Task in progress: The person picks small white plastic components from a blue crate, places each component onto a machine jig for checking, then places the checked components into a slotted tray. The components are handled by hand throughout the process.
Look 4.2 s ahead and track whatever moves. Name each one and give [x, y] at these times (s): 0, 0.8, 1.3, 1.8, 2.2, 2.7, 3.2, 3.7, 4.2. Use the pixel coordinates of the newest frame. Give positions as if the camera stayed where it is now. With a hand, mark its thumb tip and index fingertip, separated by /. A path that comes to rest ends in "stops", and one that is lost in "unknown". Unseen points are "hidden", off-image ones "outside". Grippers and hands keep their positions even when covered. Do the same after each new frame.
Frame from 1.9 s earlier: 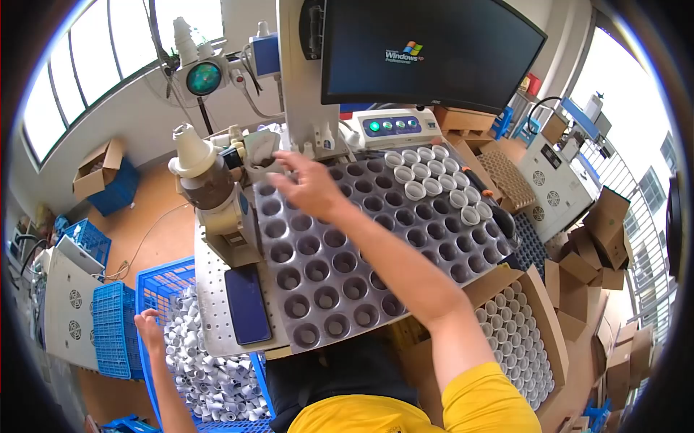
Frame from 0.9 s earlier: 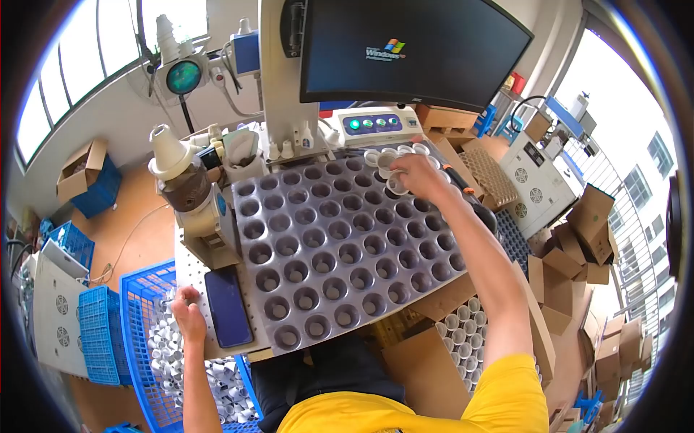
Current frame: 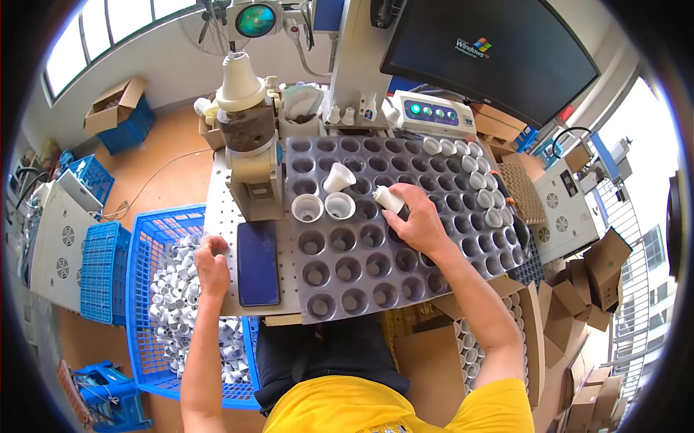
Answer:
white plastic cone component: [239, 74] [239, 74] [239, 74] [146, 129] hidden hidden hidden hidden hidden
white plastic cone component: [389, 200] [406, 154] [396, 153] [240, 73] stops
white plastic cone component: [338, 178] [338, 178] [338, 178] [338, 178] [338, 178] [355, 145] [361, 147] [360, 149] hidden
left hand: [216, 260]/[223, 246] [215, 259]/[223, 245] [181, 192]/[195, 185] [137, 110]/[145, 111] [168, 257]/[173, 256] [207, 250]/[204, 250] stops
right hand: [391, 212]/[393, 189] [416, 145]/[401, 147] [402, 146]/[391, 148] [226, 73]/[230, 74] [300, 154]/[310, 129] [352, 153]/[369, 145] [357, 151]/[374, 151] [358, 151]/[374, 153] unknown

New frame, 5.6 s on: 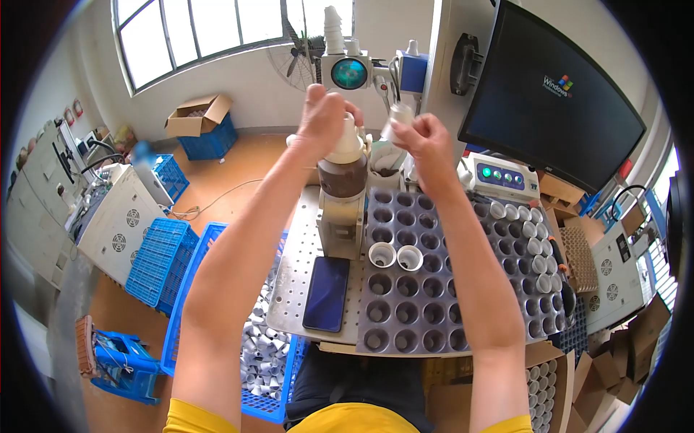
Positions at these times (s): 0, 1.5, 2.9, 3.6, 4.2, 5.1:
white plastic cone component: [398, 121] [341, 132] [341, 132] [341, 132] [341, 132] hidden
white plastic cone component: [409, 258] [424, 210] [425, 213] [426, 214] [439, 193] [341, 131]
left hand: [342, 114]/[345, 118] [298, 262]/[291, 262] [298, 263]/[291, 261] [295, 262]/[288, 256] [314, 106]/[322, 116] [244, 259]/[242, 266]
right hand: [397, 127]/[410, 138] [421, 214]/[438, 215] [424, 217]/[442, 221] [424, 217]/[442, 221] [438, 185]/[446, 194] [367, 249]/[376, 221]

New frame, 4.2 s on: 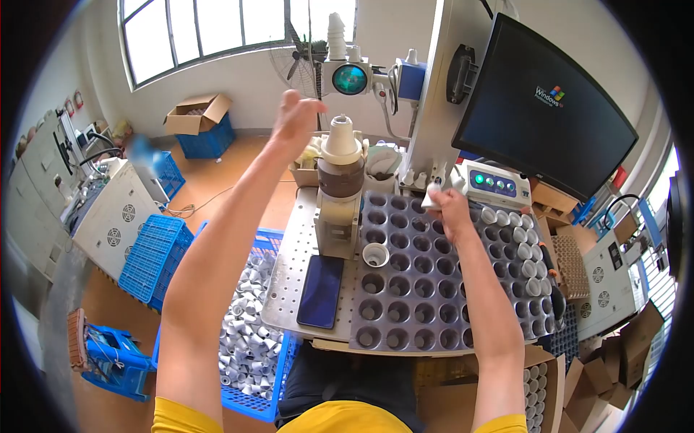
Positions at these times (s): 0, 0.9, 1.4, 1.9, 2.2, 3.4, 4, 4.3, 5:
white plastic cone component: [432, 197] [341, 134] [341, 134] [341, 134] [341, 134] [341, 134] [341, 134] [341, 134] hidden
white plastic cone component: [375, 255] [375, 255] [409, 202] [414, 212] [414, 212] [413, 214] [413, 214] [413, 184] [340, 136]
left hand: [317, 109]/[324, 119] [240, 256]/[238, 263] [291, 259]/[285, 258] [290, 259]/[285, 259] [291, 259]/[285, 258] [291, 260]/[286, 260] [287, 255]/[282, 256] [287, 136]/[284, 143] [191, 234]/[192, 238]
right hand: [431, 189]/[439, 198] [362, 247]/[371, 221] [405, 209]/[418, 203] [410, 214]/[427, 218] [411, 215]/[428, 219] [411, 215]/[427, 220] [410, 216]/[427, 221] [409, 189]/[426, 192] [361, 160]/[374, 158]

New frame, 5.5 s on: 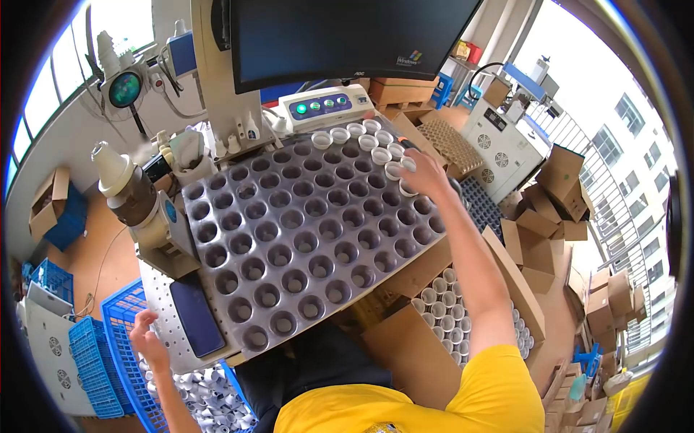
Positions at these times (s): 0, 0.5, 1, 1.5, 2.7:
bunch of white plastic components: [410, 184] [410, 184] [405, 177] [299, 179] [239, 230]
left hand: [150, 332]/[155, 320] [167, 325]/[171, 312] [167, 325]/[171, 313] [167, 323]/[171, 311] [63, 219]/[78, 207]
right hand: [401, 171]/[406, 152] [411, 184]/[396, 164] [417, 181]/[404, 172] [322, 184]/[306, 179] [257, 158]/[257, 135]

